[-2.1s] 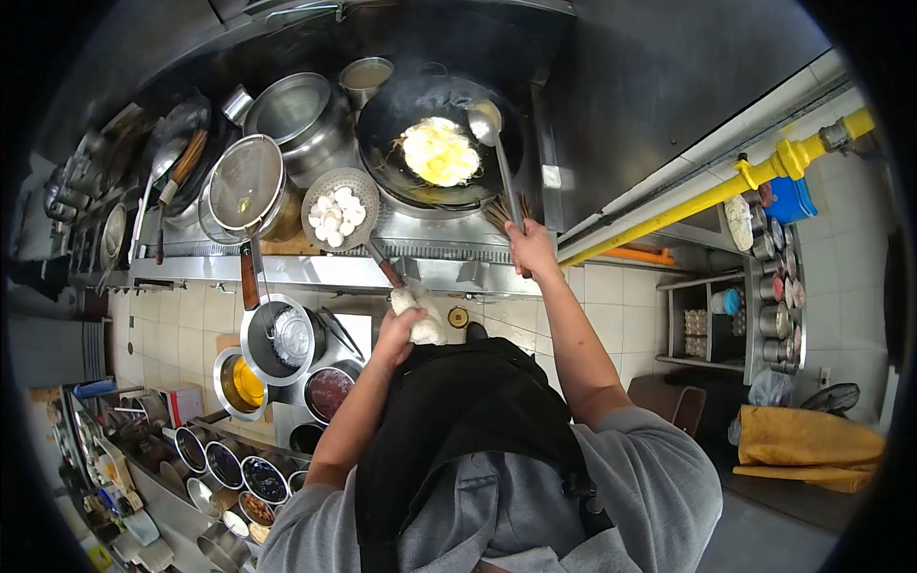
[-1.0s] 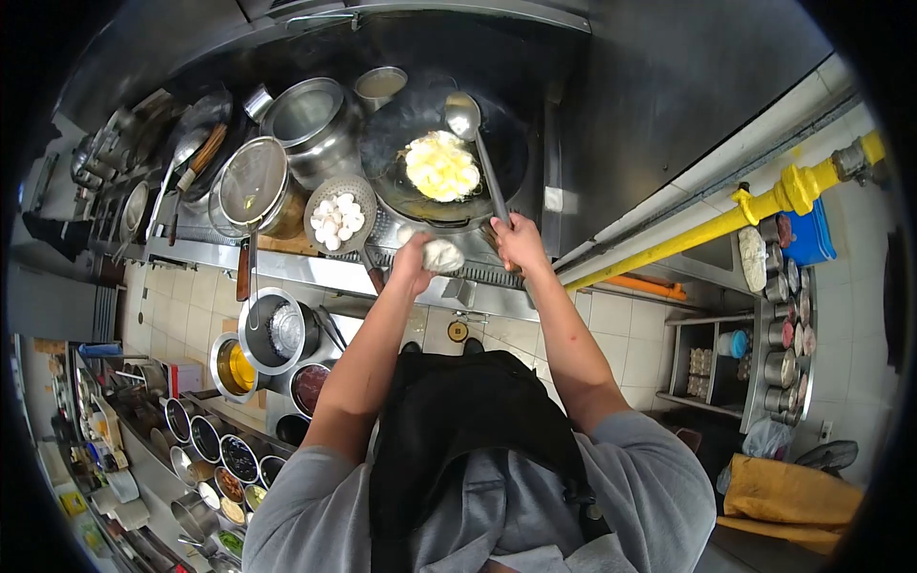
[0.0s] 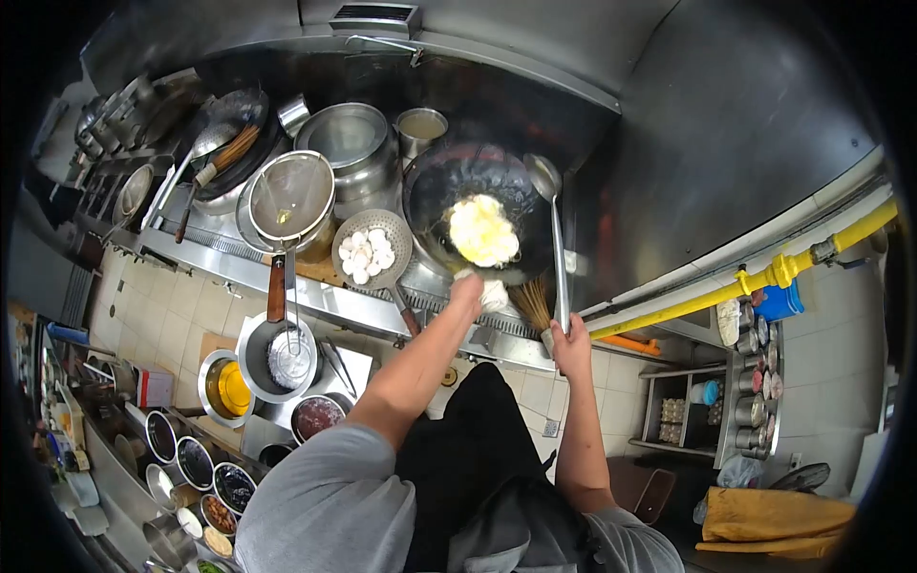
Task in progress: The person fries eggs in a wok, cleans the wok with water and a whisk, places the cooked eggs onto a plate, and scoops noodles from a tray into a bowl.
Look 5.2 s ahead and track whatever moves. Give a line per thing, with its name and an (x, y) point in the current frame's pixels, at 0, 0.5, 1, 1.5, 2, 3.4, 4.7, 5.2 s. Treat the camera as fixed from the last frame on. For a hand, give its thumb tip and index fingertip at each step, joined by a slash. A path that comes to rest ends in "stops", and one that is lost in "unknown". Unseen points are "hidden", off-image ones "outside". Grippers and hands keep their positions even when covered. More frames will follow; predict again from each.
long steel ladle: (557, 244) (557, 235) (544, 257) (560, 263) (594, 297) (584, 290) (587, 269) (584, 273)
right hand: (555, 324)/(560, 320) (557, 319)/(562, 316) (557, 332)/(563, 327) (582, 334)/(586, 328) (646, 348)/(642, 323) (619, 330)/(616, 310) (597, 333)/(597, 324) (599, 342)/(602, 326)

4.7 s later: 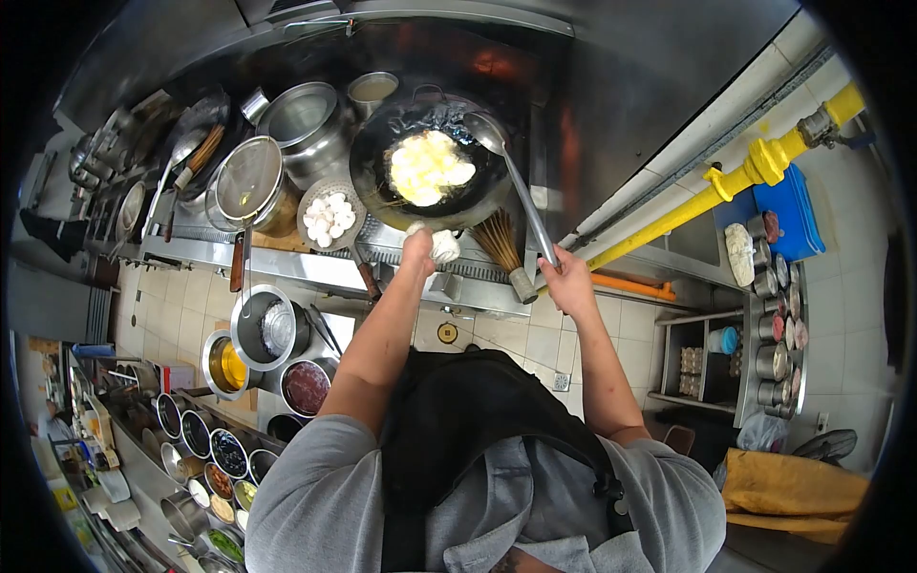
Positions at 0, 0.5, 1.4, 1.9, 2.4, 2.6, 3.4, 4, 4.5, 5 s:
black wok: (430, 162) (429, 166) (431, 165) (367, 154) (287, 146) (275, 151) (250, 131) (261, 107) (278, 99) (248, 110)
long steel ladle: (521, 192) (516, 196) (520, 165) (383, 45) (248, 75) (222, 85) (182, 113) (189, 91) (199, 68) (164, 95)
white cloth: (438, 244) (438, 249) (442, 249) (386, 244) (310, 227) (290, 219) (237, 207) (246, 188) (257, 185) (243, 199)
fried eggs: (428, 168) (429, 169) (432, 170) (388, 151) (305, 152) (284, 160) (263, 162) (260, 171) (257, 171) (252, 180)
left hand: (429, 227)/(434, 227) (425, 228)/(432, 227) (427, 232)/(436, 231) (364, 225)/(377, 220) (287, 216)/(298, 207) (269, 212)/(278, 201) (225, 195)/(226, 190) (239, 176)/(241, 174) (248, 170)/(244, 171) (232, 185)/(237, 184)
right hand: (542, 263)/(546, 254) (543, 273)/(550, 255) (552, 241)/(560, 223) (447, 67)/(453, 58) (289, 54)/(292, 42) (255, 55)/(260, 44) (194, 74)/(193, 66) (197, 58)/(199, 54) (217, 30)/(218, 21) (177, 49)/(178, 44)

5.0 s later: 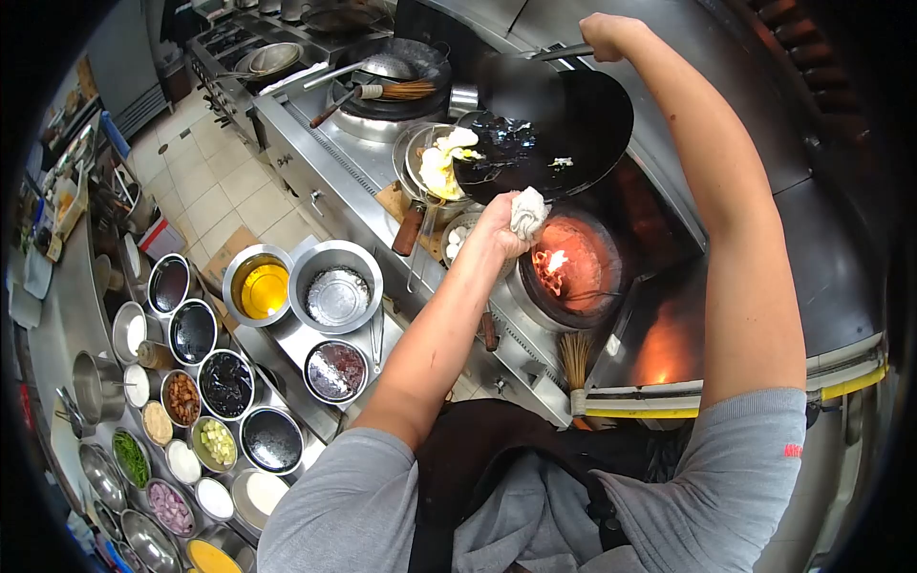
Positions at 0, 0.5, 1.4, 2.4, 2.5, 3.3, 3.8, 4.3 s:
black wok: (545, 135) (548, 131) (574, 165) (582, 268) stops
long steel ladle: (545, 56) (554, 54) (643, 99) (606, 227) (583, 196) (582, 226) (613, 316) (596, 293)
white cloth: (527, 212) (525, 210) (547, 257) (548, 322) (550, 317) (433, 381) (430, 373) (420, 375)
left hand: (525, 190)/(540, 199) (528, 187)/(542, 199) (552, 234)/(560, 238) (556, 309)/(555, 312) (557, 304)/(554, 308) (437, 372)/(432, 364) (437, 367)/(435, 364) (424, 376)/(423, 362)
right hand: (606, 56)/(605, 51) (606, 57)/(603, 46) (686, 127)/(688, 116) (616, 275)/(611, 282) (596, 241)/(594, 251) (605, 250)/(592, 252) (627, 345)/(614, 345) (587, 329)/(591, 334)

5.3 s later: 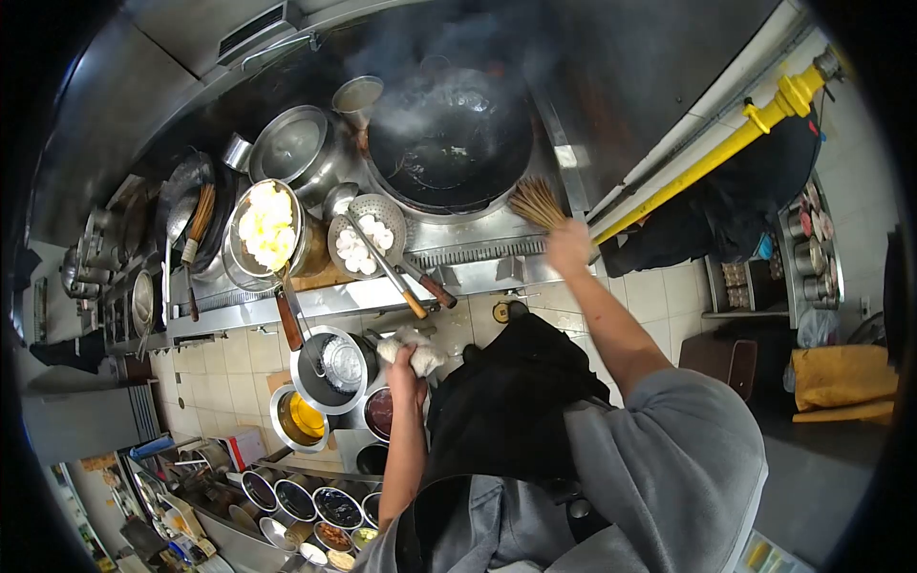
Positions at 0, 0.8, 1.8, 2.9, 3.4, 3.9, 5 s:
black wok: (450, 139) (451, 139) (446, 139) (450, 139) (440, 158) (442, 162) (445, 152)
white cloth: (414, 352) (488, 219) (485, 220) (474, 219) (397, 248) (408, 238) (454, 241)
bamboo wok brush: (545, 211) (420, 149) (468, 157) (514, 118) (539, 129) (520, 139) (490, 47)
left hand: (410, 345)/(413, 340) (473, 205)/(481, 209) (472, 200)/(480, 209) (462, 203)/(465, 207) (394, 226)/(389, 233) (404, 210)/(387, 223) (439, 229)/(435, 238)
right hand: (552, 246)/(557, 242) (453, 154)/(442, 146) (489, 148)/(487, 142) (541, 142)/(535, 120) (566, 150)/(559, 127) (550, 149)/(533, 138) (515, 73)/(510, 61)

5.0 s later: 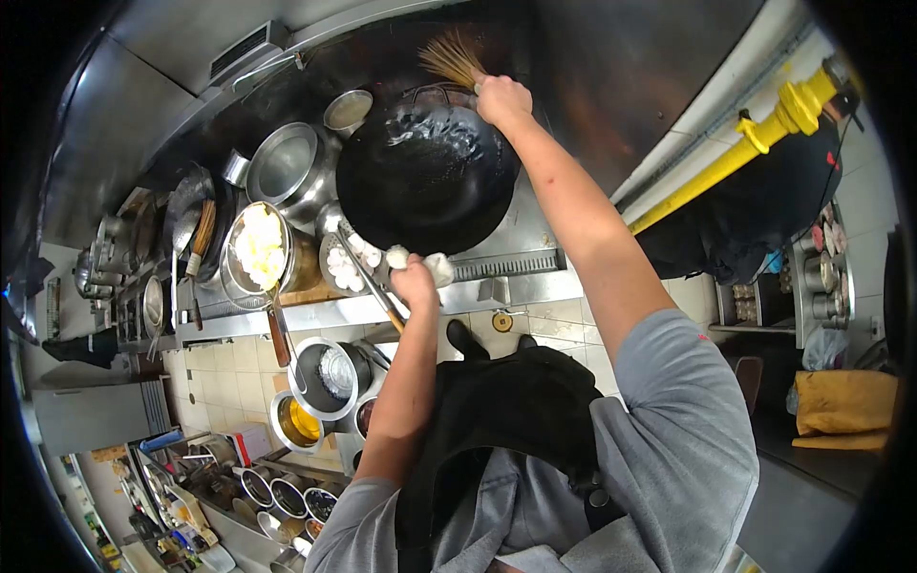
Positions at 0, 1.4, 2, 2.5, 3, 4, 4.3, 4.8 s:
white cloth: (430, 266) (448, 243) (452, 243) (448, 246) (448, 256) (451, 416) (451, 398) (417, 400)
bamboo wok brush: (460, 64) (468, 72) (480, 70) (499, 70) (505, 149) (496, 154) (438, 154) (452, 196)
left hand: (413, 255)/(412, 263) (438, 224)/(442, 227) (436, 225)/(443, 231) (437, 226)/(443, 229) (437, 235)/(444, 239) (443, 408)/(438, 400) (445, 389)/(440, 379) (413, 389)/(415, 384)
right hand: (485, 92)/(482, 77) (458, 111)/(467, 92) (482, 105)/(488, 87) (491, 101)/(497, 85) (517, 158)/(515, 143) (520, 159)/(512, 146) (479, 166)/(463, 151) (486, 208)/(481, 190)

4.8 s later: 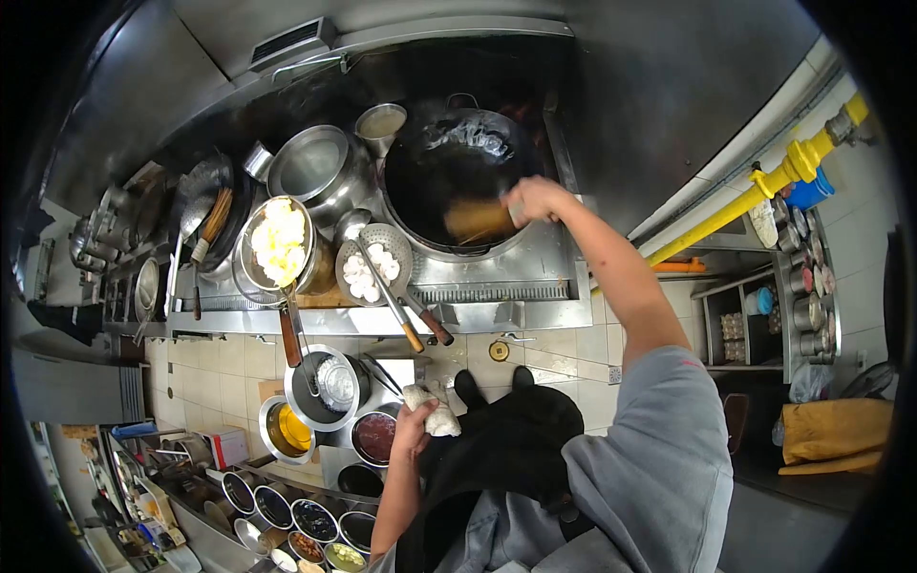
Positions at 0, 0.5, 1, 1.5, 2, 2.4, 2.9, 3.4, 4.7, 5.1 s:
long steel ladle: (380, 281) (380, 281) (380, 281) (380, 281) (380, 281) (380, 279) (367, 278) (341, 284) (517, 394) (523, 393)
white cloth: (434, 413) (409, 412) (400, 401) (377, 407) (395, 430) (404, 451) (390, 353) (346, 360) hidden hidden
bamboo wok brush: (484, 218) (446, 165) (561, 121) (545, 268) (556, 261) (556, 261) (556, 261) (556, 261) hidden hidden
perforated steel skimmer: (374, 265) (374, 265) (374, 265) (374, 265) (374, 265) (374, 265) (374, 266) (389, 282) (745, 429) (727, 418)
pile of white eggshells: (370, 272) (370, 272) (370, 272) (370, 272) (370, 272) (370, 272) (369, 272) (381, 287) (750, 427) (722, 415)
left hand: (432, 401)/(432, 397) (408, 402)/(409, 393) (399, 393)/(399, 389) (374, 400)/(381, 390) (390, 423)/(394, 416) (399, 445)/(399, 431) (375, 346)/(377, 335) (336, 352)/(339, 336) (562, 413)/(554, 415) (561, 421)/(552, 424)
right hand: (524, 231)/(518, 213) (455, 187)/(458, 169) (561, 160)/(574, 133) (544, 307)/(553, 284) (387, 335)/(393, 334) (397, 332)/(405, 322) (408, 332)/(409, 335) (457, 359)/(463, 360) (715, 442)/(716, 446) (705, 434)/(704, 438)

